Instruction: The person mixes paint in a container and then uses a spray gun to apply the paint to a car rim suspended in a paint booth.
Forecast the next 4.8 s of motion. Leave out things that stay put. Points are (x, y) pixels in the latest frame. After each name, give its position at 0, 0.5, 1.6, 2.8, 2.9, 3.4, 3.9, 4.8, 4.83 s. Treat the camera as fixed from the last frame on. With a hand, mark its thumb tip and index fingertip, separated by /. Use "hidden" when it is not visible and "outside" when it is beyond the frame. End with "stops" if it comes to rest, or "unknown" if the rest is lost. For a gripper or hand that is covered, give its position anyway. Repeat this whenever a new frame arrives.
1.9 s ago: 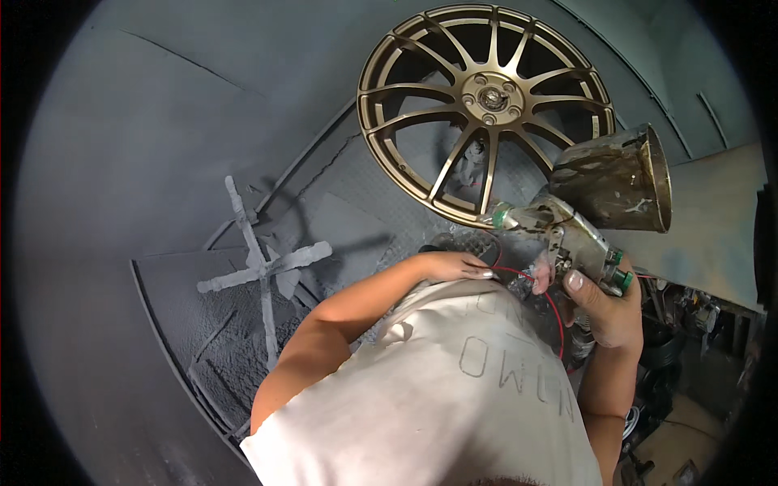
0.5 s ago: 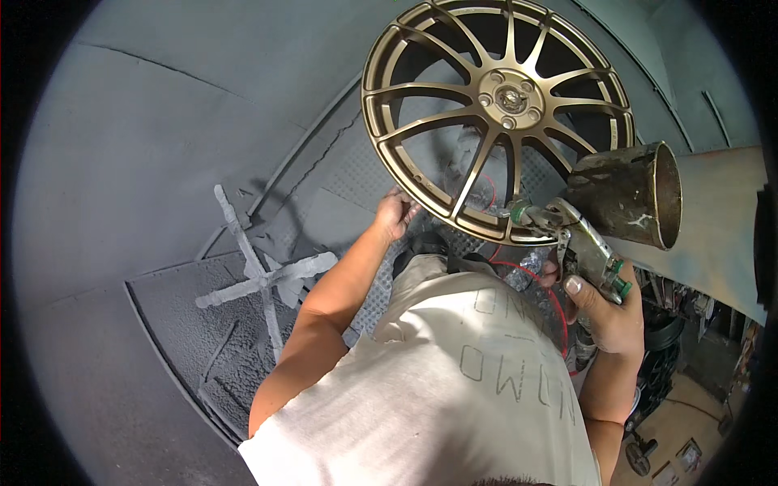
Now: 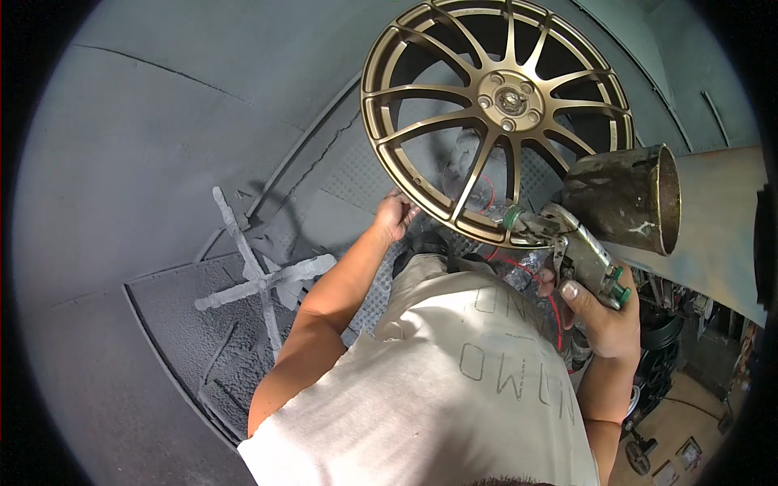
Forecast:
metal spray gun with paint cup: (586, 243) (594, 249) (581, 225) (624, 206) (618, 201) (581, 207) (610, 200) (598, 209) (602, 211)
left hand: (409, 199)/(414, 186) (410, 199)/(414, 186) (437, 216)/(436, 203) (420, 197)/(427, 191) (424, 199)/(432, 195) (456, 220)/(461, 213) (431, 209)/(435, 206) (450, 234)/(459, 227) (448, 232)/(456, 225)
right hand: (567, 281)/(558, 255) (571, 290)/(573, 254) (551, 273)/(557, 232) (599, 246)/(603, 225) (595, 243)/(600, 220) (551, 256)/(560, 209) (583, 245)/(588, 221) (569, 259)/(585, 213) (573, 259)/(589, 215)

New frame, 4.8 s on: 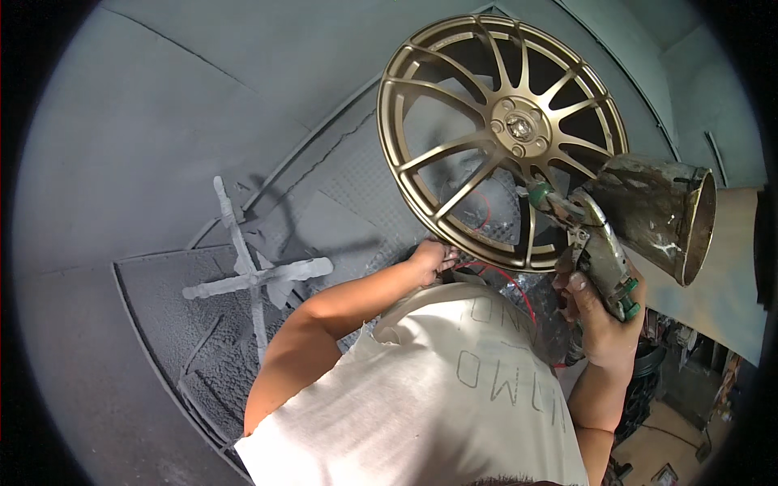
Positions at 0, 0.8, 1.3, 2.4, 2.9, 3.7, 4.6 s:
bronze multi-spoke car rim: (518, 129) (519, 128) (520, 128) (522, 132) (521, 129) (521, 135) (499, 123)
metal spray gun with paint cup: (603, 243) (591, 255) (618, 247) (623, 263) (591, 286) (601, 302) (658, 343)
left hand: (446, 247)/(455, 241) (437, 230)/(443, 225) (431, 230)/(439, 224) (431, 231)/(439, 225) (437, 225)/(445, 223) (449, 231)/(456, 231) (449, 229)/(458, 229)
right hand: (572, 285)/(590, 246) (565, 297)/(571, 259) (589, 283)/(602, 256) (596, 297)/(611, 269) (567, 324)/(580, 283) (581, 333)/(595, 291) (636, 361)/(641, 337)

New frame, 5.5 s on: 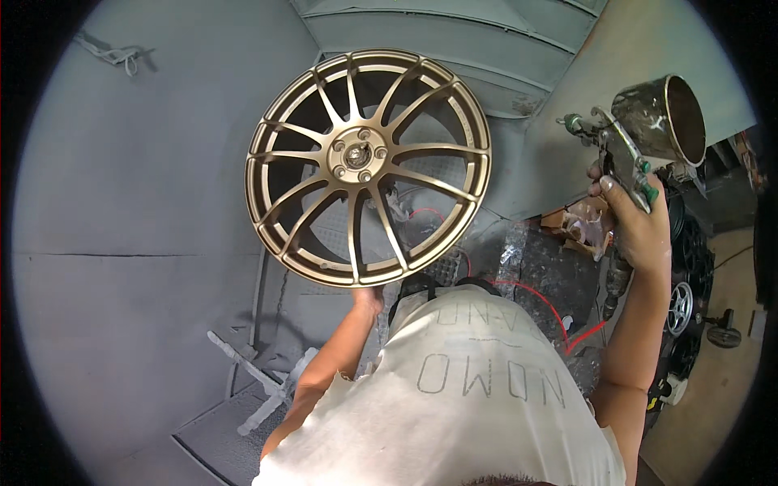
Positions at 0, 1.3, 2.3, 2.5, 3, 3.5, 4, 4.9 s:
bronze multi-spoke car rim: (359, 157) (301, 274) (278, 326) (275, 323) (254, 384) (255, 365) (245, 391) (242, 380)
metal spray gun with paint cup: (626, 148) (443, 465) outside outside outside outside outside outside
left hand: (361, 264)/(374, 261) (303, 319)/(319, 313) (282, 346)/(293, 341) (265, 348)/(274, 342) (297, 384)/(316, 374) (250, 376)/(263, 366) (283, 389)/(295, 384) (243, 384)/(251, 376)
right hand: (605, 181)/(601, 167) (426, 477)/(433, 461) outside/(394, 485) outside outside outside outside outside/(290, 485)

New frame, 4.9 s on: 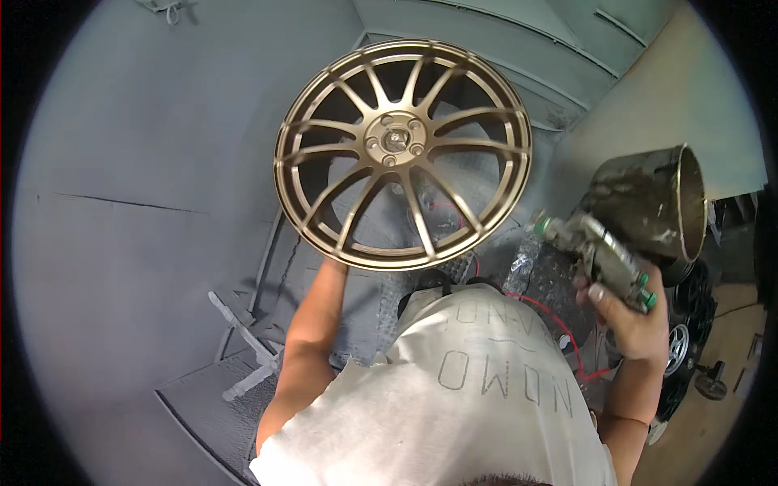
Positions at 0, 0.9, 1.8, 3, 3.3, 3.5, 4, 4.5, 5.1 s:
bronze multi-spoke car rim: (396, 141) (377, 153) (382, 145) (446, 137) (446, 137) (446, 137) (446, 137) (446, 137) (518, 137)
metal spray gun with paint cup: (608, 245) (521, 230) (630, 181) (619, 243) (618, 242) (616, 243) (615, 244) (612, 244) (612, 228)
left hand: (324, 224)/(340, 218) (303, 210)/(314, 207) (313, 210)/(321, 207) (425, 269)/(427, 272) (381, 256)/(384, 252) (389, 259)/(392, 257) (420, 261)/(427, 267) (436, 250)/(440, 252) (457, 241)/(462, 235)
right hand: (592, 294)/(600, 251) (502, 269)/(522, 231) (608, 205)/(606, 205) (611, 262)/(604, 254) (611, 265)/(604, 253) (612, 264)/(604, 254) (615, 265)/(604, 259) (615, 265)/(607, 263) (618, 253)/(608, 250)

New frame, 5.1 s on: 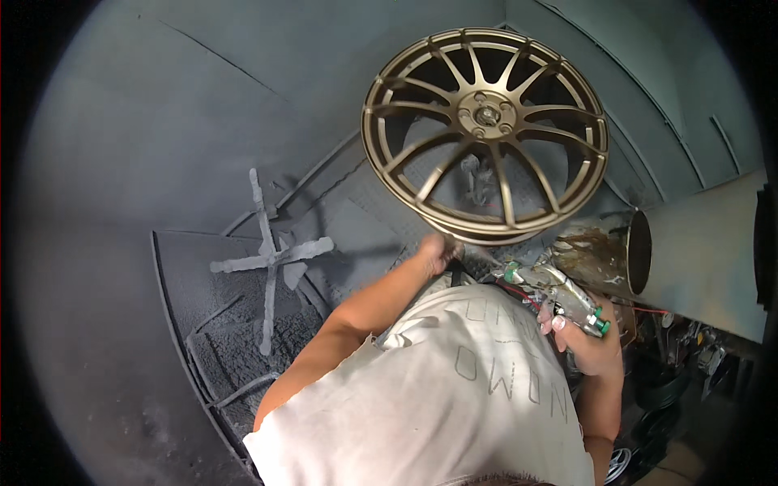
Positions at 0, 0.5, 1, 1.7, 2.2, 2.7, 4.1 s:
bronze multi-spoke car rim: (486, 118) (531, 198) (540, 198) (541, 190) (538, 185) (532, 170) (564, 167)
metal spray gun with paint cup: (569, 284) (602, 246) (643, 254) (696, 201) (656, 235) (710, 188) (744, 209)
left hand: (449, 234)/(457, 230) (466, 253)/(475, 256) (444, 235)/(449, 237) (439, 226)/(444, 228) (460, 259)/(466, 258) (447, 283)/(449, 280) (439, 222)/(443, 223)
right hand: (556, 320)/(549, 310) (580, 278)/(581, 265) (620, 290)/(619, 264) (673, 221)/(672, 215) (631, 264)/(632, 239) (690, 208)/(687, 211) (727, 228)/(728, 221)

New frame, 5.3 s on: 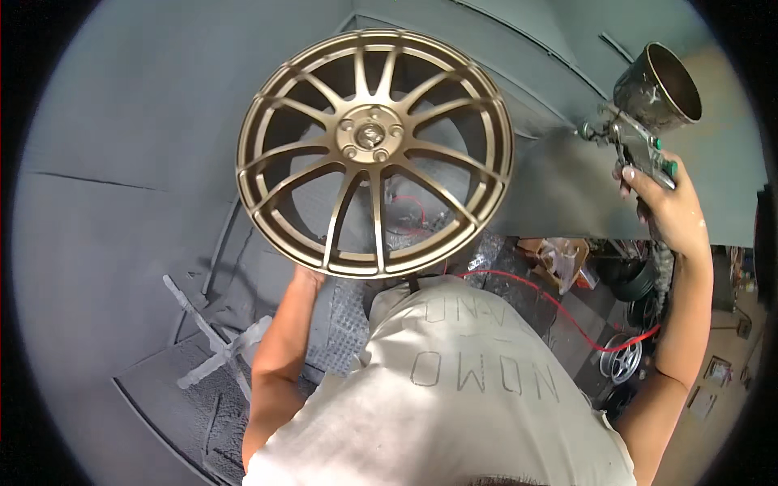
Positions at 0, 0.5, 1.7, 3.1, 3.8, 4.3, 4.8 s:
bronze multi-spoke car rim: (371, 137) (379, 123) (379, 121) (374, 109) (378, 106) (380, 105) (391, 110)
metal spray gun with paint cup: (636, 135) (617, 211) (470, 63) (597, 158) (618, 92) (607, 153) (639, 162)
left hand: (317, 230)/(327, 229) (464, 258)/(470, 254) (387, 240)/(398, 239) (380, 229)/(388, 227) (375, 235)/(381, 227) (374, 236)/(378, 227) (345, 225)/(352, 223)
right hand: (630, 173)/(638, 158) (622, 252)/(620, 217) (469, 124)/(460, 106) (609, 198)/(598, 161) (619, 140)/(610, 110) (617, 206)/(604, 160) (631, 209)/(631, 186)

